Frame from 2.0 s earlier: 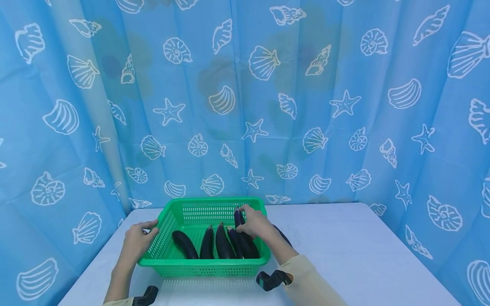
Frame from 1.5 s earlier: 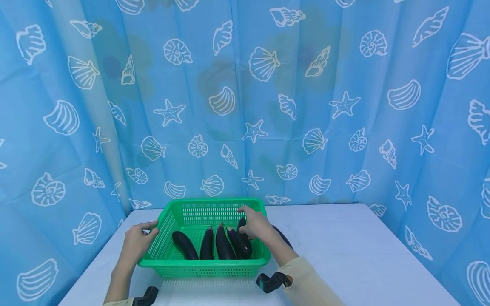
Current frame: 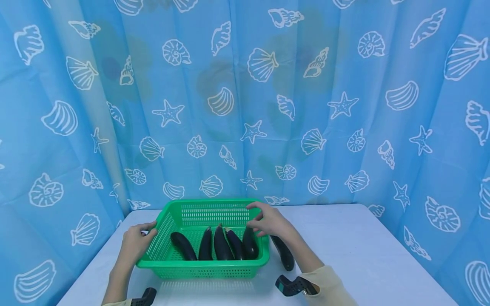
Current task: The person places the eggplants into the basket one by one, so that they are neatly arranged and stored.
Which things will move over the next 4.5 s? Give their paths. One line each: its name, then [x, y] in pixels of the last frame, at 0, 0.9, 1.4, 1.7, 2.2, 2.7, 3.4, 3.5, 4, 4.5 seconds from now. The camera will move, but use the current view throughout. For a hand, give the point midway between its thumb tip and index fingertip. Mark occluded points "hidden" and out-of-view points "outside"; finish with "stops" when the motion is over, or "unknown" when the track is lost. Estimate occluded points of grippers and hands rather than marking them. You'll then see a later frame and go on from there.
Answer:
right hand: [250, 213] [267, 216] [273, 221] [276, 224] [282, 227] [285, 229] [285, 235] stops

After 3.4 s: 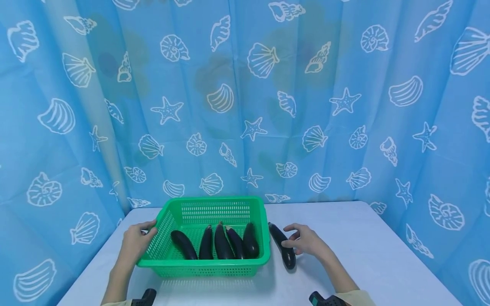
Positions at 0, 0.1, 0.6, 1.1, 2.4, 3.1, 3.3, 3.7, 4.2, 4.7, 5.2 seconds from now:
dark purple eggplant: [285, 247] [285, 247] [284, 246] [284, 245] [286, 239] [285, 230] [284, 226] [279, 219] [270, 212] [262, 210] [250, 211]
right hand: [286, 233] [286, 234] [285, 236] [285, 236] [290, 231] [288, 221] [287, 217] [282, 209] [274, 202] [265, 200] [253, 201]

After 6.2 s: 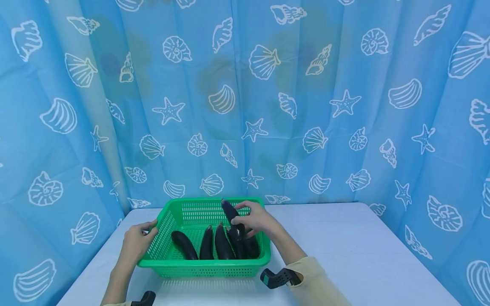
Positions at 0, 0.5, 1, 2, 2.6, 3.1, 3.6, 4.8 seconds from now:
dark purple eggplant: [235, 221] [231, 227] [225, 229] [212, 238] [209, 242] [206, 243] [198, 246] [198, 246]
right hand: [238, 212] [234, 217] [228, 220] [216, 226] [214, 228] [212, 229] [213, 229] [257, 212]

